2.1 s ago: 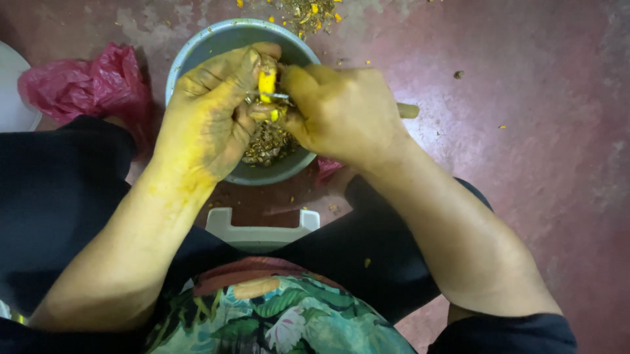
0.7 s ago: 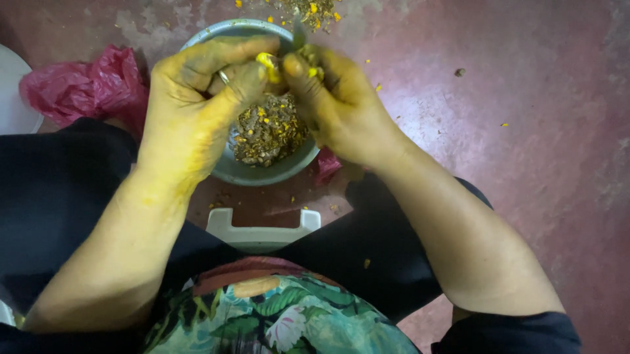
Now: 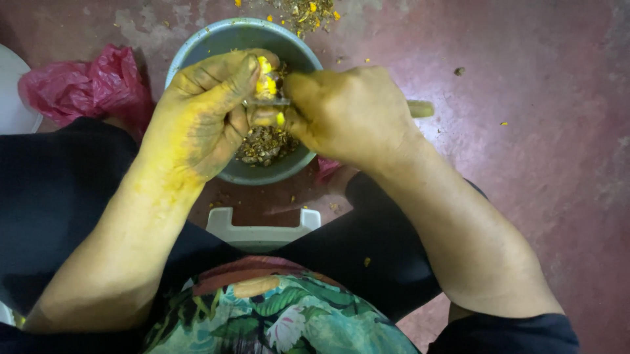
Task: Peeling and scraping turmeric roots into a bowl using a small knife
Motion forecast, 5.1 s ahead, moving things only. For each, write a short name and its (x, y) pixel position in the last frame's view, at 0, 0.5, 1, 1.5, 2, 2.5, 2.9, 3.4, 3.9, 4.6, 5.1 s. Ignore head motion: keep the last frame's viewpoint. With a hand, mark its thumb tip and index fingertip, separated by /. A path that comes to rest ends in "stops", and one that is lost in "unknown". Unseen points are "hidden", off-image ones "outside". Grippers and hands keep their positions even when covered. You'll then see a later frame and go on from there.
small knife with wooden handle: (276, 101) (273, 103) (284, 75) (278, 109) (298, 85) (280, 106) (290, 94) (290, 70) (281, 79) (289, 81) (286, 91)
turmeric root: (266, 79) (268, 81) (269, 85) (274, 89) (275, 81) (272, 81) (271, 80) (269, 72) (269, 80) (264, 74) (261, 79)
left hand: (252, 71)/(266, 62) (256, 69)/(273, 63) (258, 76)/(272, 61) (260, 77)/(273, 70) (264, 88)/(278, 58) (264, 83)/(275, 58) (260, 78)/(272, 62) (256, 68)/(261, 56) (255, 68)/(272, 56) (247, 60)/(275, 46) (249, 59)/(263, 58)
right hand: (281, 109)/(311, 101) (283, 116)/(302, 97) (267, 118)/(302, 68) (269, 128)/(309, 107) (277, 127)/(314, 81) (291, 110)/(310, 98) (283, 112)/(304, 88) (268, 104)/(282, 70) (271, 114)/(293, 65) (270, 119)/(291, 70) (268, 116)/(298, 81)

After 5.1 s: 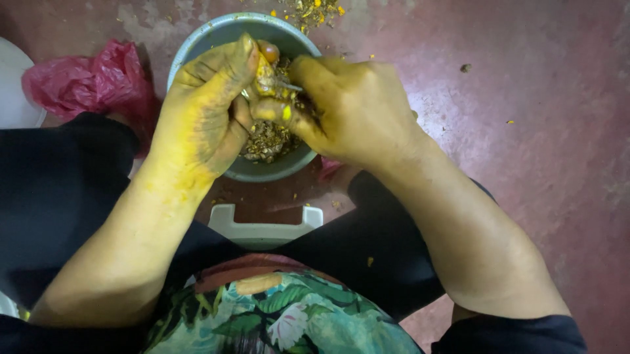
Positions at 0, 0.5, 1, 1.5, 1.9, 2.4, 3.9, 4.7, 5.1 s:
small knife with wooden handle: (289, 87) (293, 73) (278, 99) (278, 96) (275, 96) (278, 97) (300, 71) (291, 102) (295, 109)
turmeric root: (264, 75) (267, 66) (273, 74) (273, 72) (272, 73) (274, 71) (281, 81) (274, 93) (282, 84)
left hand: (252, 54)/(266, 52) (258, 61)/(269, 55) (261, 67)/(271, 60) (260, 65)/(268, 56) (261, 60)/(267, 52) (262, 62)/(278, 50) (266, 78)/(278, 45) (269, 73)/(276, 62) (275, 67)/(272, 63)
right hand: (271, 112)/(302, 77) (291, 110)/(298, 57) (293, 108)/(309, 94) (291, 105)/(300, 89) (289, 103)/(295, 85) (294, 106)/(300, 84) (275, 108)/(296, 92) (279, 121)/(305, 97) (287, 127)/(318, 120)

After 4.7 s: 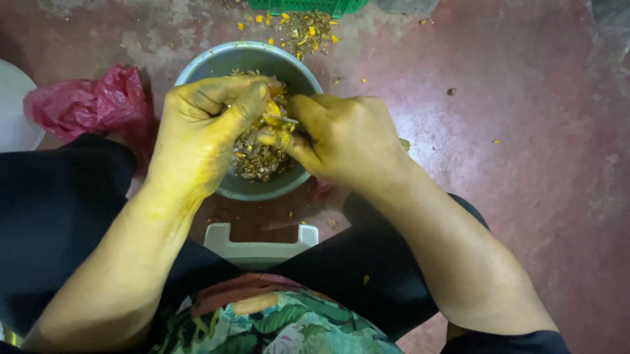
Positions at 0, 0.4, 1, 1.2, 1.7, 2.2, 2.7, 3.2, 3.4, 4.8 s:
small knife with wooden handle: (286, 120) (291, 127) (307, 142) (305, 143) (311, 138) (313, 102) (318, 111) (330, 97) (330, 84) (323, 45)
turmeric root: (272, 111) (278, 103) (228, 108) outside hidden hidden hidden hidden hidden hidden
turmeric root: hidden hidden hidden hidden hidden hidden (243, 116) (281, 81) (272, 62) (276, 83)
left hand: (267, 93)/(274, 84) (272, 88)/(269, 85) (217, 108)/(223, 101) (203, 53)/(204, 59) (208, 61)/(179, 29) (238, 158)/(227, 146) (247, 125)/(241, 120) (273, 102)/(275, 94) (257, 80)/(258, 62) (272, 79)/(282, 66)
right hand: (276, 136)/(299, 115) (283, 143)/(312, 137) (308, 167)/(328, 149) (304, 168)/(327, 149) (311, 161)/(325, 144) (319, 131)/(332, 106) (330, 137)/(331, 109) (321, 123)/(344, 101) (321, 113)/(332, 102) (312, 91)/(334, 72)

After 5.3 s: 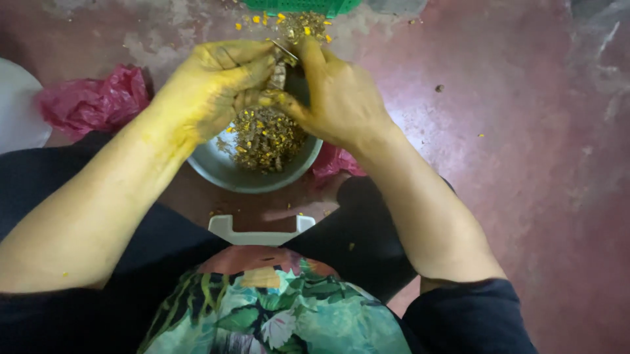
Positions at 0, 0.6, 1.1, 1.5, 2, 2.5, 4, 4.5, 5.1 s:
small knife with wooden handle: (286, 51) (282, 71) (277, 86) (271, 90) (287, 69) (274, 94) (282, 67) (283, 66) (276, 87)
turmeric root: (279, 76) (271, 71) (265, 70) (259, 68) (265, 72) (265, 72) (269, 80) stops
left hand: (270, 65)/(278, 50) (262, 64)/(274, 54) (259, 62)/(271, 54) (250, 57)/(269, 45) (260, 65)/(274, 48) (258, 68)/(273, 52) (265, 70)/(277, 53) stops
right hand: (281, 97)/(305, 59) (280, 96)/(296, 68) (277, 102)/(292, 82) (278, 108)/(285, 82) (276, 89)/(308, 75) (284, 102)/(298, 87) (271, 100)/(300, 68) (268, 105)/(300, 67) (285, 111)/(296, 88)

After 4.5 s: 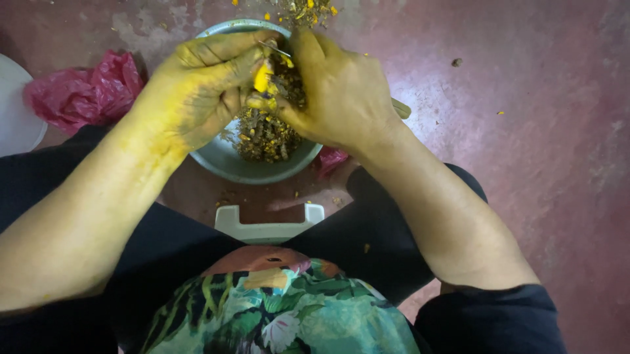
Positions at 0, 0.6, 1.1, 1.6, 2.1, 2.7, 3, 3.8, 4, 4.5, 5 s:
small knife with wooden handle: (280, 51) (273, 76) (267, 88) (274, 75) (282, 72) (283, 61) (278, 58) (284, 72) (281, 54) (281, 61) (279, 71)
turmeric root: (264, 73) (265, 68) (264, 64) (270, 53) (267, 62) (270, 63) (269, 69) (263, 60) (266, 71) (265, 73) (265, 66)
right hand: (264, 97)/(299, 51) (284, 102)/(295, 76) (278, 102)/(293, 84) (280, 91)/(299, 73) (269, 100)/(292, 57) (271, 92)/(293, 49) (260, 99)/(300, 56) (285, 106)/(291, 60) (256, 105)/(296, 49) (260, 103)/(290, 52) (259, 100)/(289, 62)

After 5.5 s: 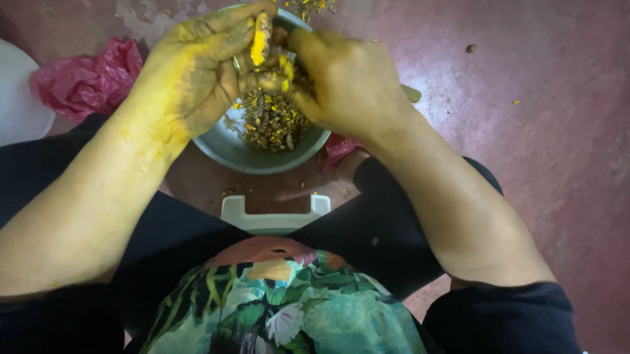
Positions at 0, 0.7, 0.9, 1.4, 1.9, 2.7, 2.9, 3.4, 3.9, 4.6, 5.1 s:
small knife with wooden handle: (285, 55) (275, 70) (286, 41) (283, 57) (300, 39) (293, 31) (284, 44) (288, 48) (285, 71) (281, 80) (271, 86)
turmeric root: (261, 40) (267, 46) (269, 54) (268, 47) (259, 44) (269, 51) (270, 64) (270, 72) (270, 63) stops
left hand: (254, 30)/(276, 9) (263, 41)/(276, 22) (265, 41)/(279, 23) (261, 36)/(275, 18) (257, 32)/(273, 25) (254, 34)/(270, 25) (260, 46)/(274, 34) (260, 53)/(276, 38) (258, 47)/(271, 38) (258, 38)/(273, 32) (259, 40)/(274, 40)
right hand: (280, 82)/(296, 44) (281, 85)/(294, 61) (259, 88)/(304, 29) (274, 84)/(290, 46) (294, 70)/(308, 30) (266, 100)/(308, 32) (260, 104)/(302, 36) (261, 109)/(307, 45) (268, 101)/(302, 66) (294, 87)/(310, 71) (286, 97)/(290, 73)

